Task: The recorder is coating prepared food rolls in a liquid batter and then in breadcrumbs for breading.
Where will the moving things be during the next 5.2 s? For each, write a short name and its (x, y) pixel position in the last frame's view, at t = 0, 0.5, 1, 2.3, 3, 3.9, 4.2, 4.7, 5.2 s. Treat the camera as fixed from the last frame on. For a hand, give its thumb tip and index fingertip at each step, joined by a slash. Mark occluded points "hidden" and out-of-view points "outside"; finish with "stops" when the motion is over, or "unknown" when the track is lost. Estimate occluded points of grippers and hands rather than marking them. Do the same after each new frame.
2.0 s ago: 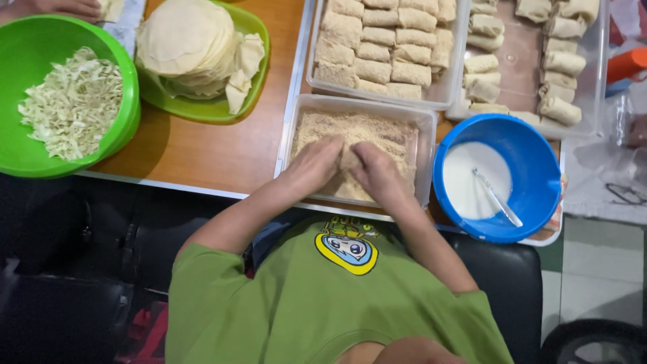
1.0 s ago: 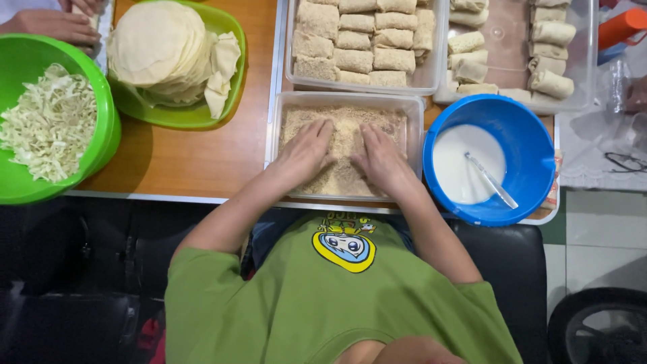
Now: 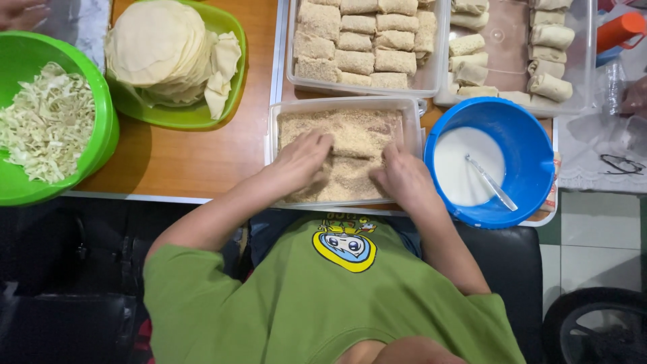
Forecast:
breadcrumb-coated roll: (350, 150) (333, 156) (343, 152) (326, 157) (351, 151) (345, 161) (333, 170) (352, 157) (354, 164)
left hand: (322, 173)/(325, 152) (317, 169)/(320, 146) (333, 158)/(337, 147) (320, 163)/(324, 145) (335, 155)/(342, 145) (321, 177)/(318, 159) (331, 174)/(330, 160) (329, 177)/(342, 143) (321, 200)/(315, 154)
right hand: (370, 173)/(382, 156) (332, 179)/(334, 159) (354, 164)/(351, 141) (331, 171)/(329, 162) (356, 163)/(353, 144) (328, 199)/(333, 178) (333, 183)/(333, 173) (355, 177)/(357, 147) (365, 195)/(371, 184)

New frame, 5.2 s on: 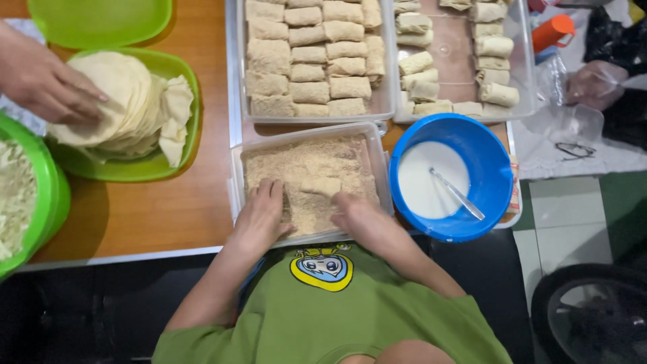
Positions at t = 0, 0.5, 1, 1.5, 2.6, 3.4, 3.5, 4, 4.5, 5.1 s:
breadcrumb-coated roll: (319, 186) (316, 179) (310, 157) (311, 157) (311, 153) (297, 115) (306, 122) (306, 137) (306, 152) (290, 174)
left hand: (292, 226)/(280, 182) (303, 201)/(301, 164) (291, 166)/(298, 147) (288, 194)/(284, 164) (287, 155)/(290, 146) (281, 130)/(292, 105) (284, 134)/(297, 107) (287, 163)/(302, 147) (292, 179)/(292, 138) (280, 192)/(280, 159)
right hand: (335, 216)/(339, 203) (328, 198)/(328, 168) (328, 172)/(324, 156) (302, 199)/(310, 183) (331, 157)/(323, 146) (302, 122)/(297, 110) (313, 127)/(307, 114) (314, 151)/(315, 147) (315, 167)/(319, 140) (296, 210)/(297, 184)

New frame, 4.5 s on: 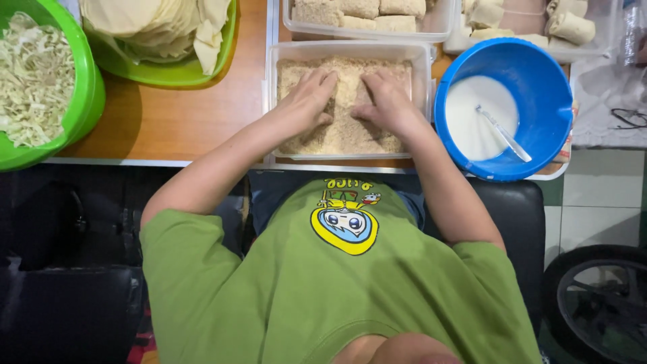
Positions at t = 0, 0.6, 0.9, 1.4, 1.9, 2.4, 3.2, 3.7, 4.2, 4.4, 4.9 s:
breadcrumb-coated roll: (347, 91) (328, 114) (328, 117) (361, 100) (345, 113) (337, 104) (355, 104) (360, 124) (361, 125) (361, 124) (355, 129)
left hand: (330, 119)/(335, 72) (315, 133)/(319, 96) (321, 124)/(324, 106) (345, 134)/(355, 96) (324, 146)/(319, 104) (332, 112)/(332, 95) (341, 121)/(345, 96) (348, 129)/(350, 110) (347, 130)/(348, 115) (347, 130)/(348, 112) (346, 137)/(337, 129)
right hand: (354, 109)/(363, 78) (332, 152)/(336, 124) (339, 135)/(330, 116) (360, 136)/(366, 97) (361, 148)/(367, 140) (342, 124)/(340, 108) (360, 135)/(368, 106) (359, 142)/(364, 117) (364, 135)/(368, 116) (366, 132)/(367, 112) (379, 126)/(385, 108)

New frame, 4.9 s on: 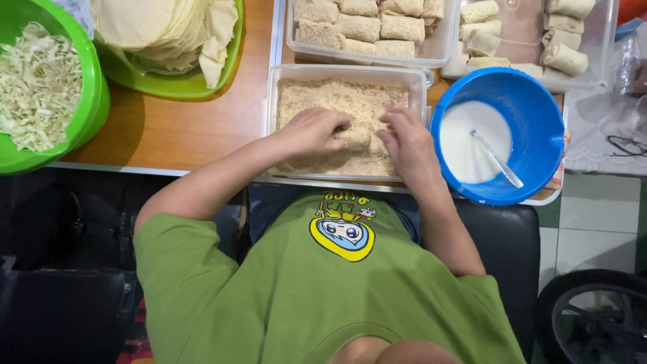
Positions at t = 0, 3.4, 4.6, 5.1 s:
metal fork: (496, 159) (496, 159) (532, 154) (519, 153)
right hand: (376, 136)/(383, 120) (374, 153)/(376, 151) (511, 175)/(517, 163) (495, 174)/(502, 158)

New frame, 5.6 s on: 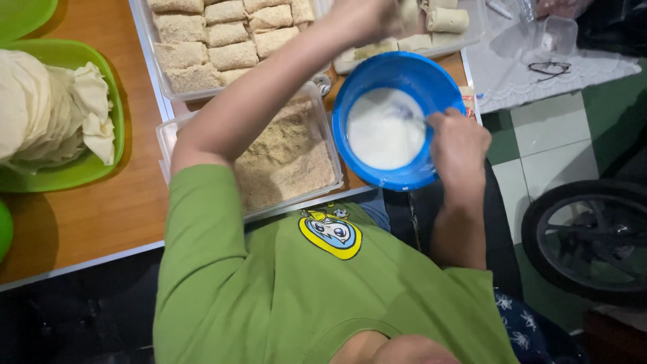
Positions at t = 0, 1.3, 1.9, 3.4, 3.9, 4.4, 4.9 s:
pale wrapped roll: (406, 16) (390, 123) (372, 127) (372, 127) (358, 150) (361, 155) (373, 168)
metal fork: (420, 118) (421, 124) (384, 157) (419, 119) (394, 149) (397, 155) (418, 153)
left hand: (398, 32)/(405, 17) (385, 126)/(384, 122) (373, 99)/(375, 93) (370, 97)/(375, 93) (370, 112)/(370, 112) (360, 130)/(362, 132) (363, 158)/(361, 156)
right hand: (437, 131)/(424, 125) (439, 137)/(428, 131) (418, 169)/(404, 160) (439, 128)/(429, 122) (414, 152)/(405, 146) (425, 170)/(415, 161) (447, 168)/(441, 160)

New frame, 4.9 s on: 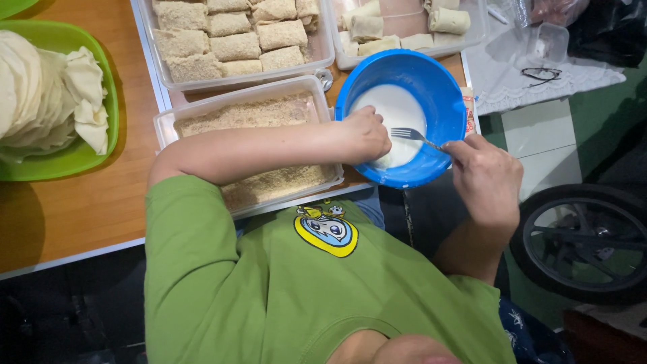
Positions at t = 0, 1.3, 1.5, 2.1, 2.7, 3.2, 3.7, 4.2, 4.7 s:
pale wrapped roll: (378, 160) (384, 125) (381, 121) (383, 124) (369, 143) (370, 144) (359, 143) (368, 153) (377, 157)
metal fork: (427, 141) (436, 127) (428, 134) (427, 112) (421, 129) (422, 144) (398, 143) (407, 155) (412, 125)
left hand: (368, 149)/(367, 147) (378, 101)/(374, 100) (372, 101)/(371, 98) (378, 102)/(374, 102) (375, 119)/(381, 111) (367, 122)/(369, 120) (366, 121)/(365, 120) (368, 137)/(370, 133) (372, 154)/(382, 145)
right hand: (454, 157)/(448, 148) (456, 141)/(453, 133) (450, 145)/(447, 139) (441, 123)/(441, 117) (443, 140)/(440, 132) (441, 147)/(438, 142) (414, 147)/(412, 144) (427, 159)/(426, 154) (426, 135)/(428, 132)

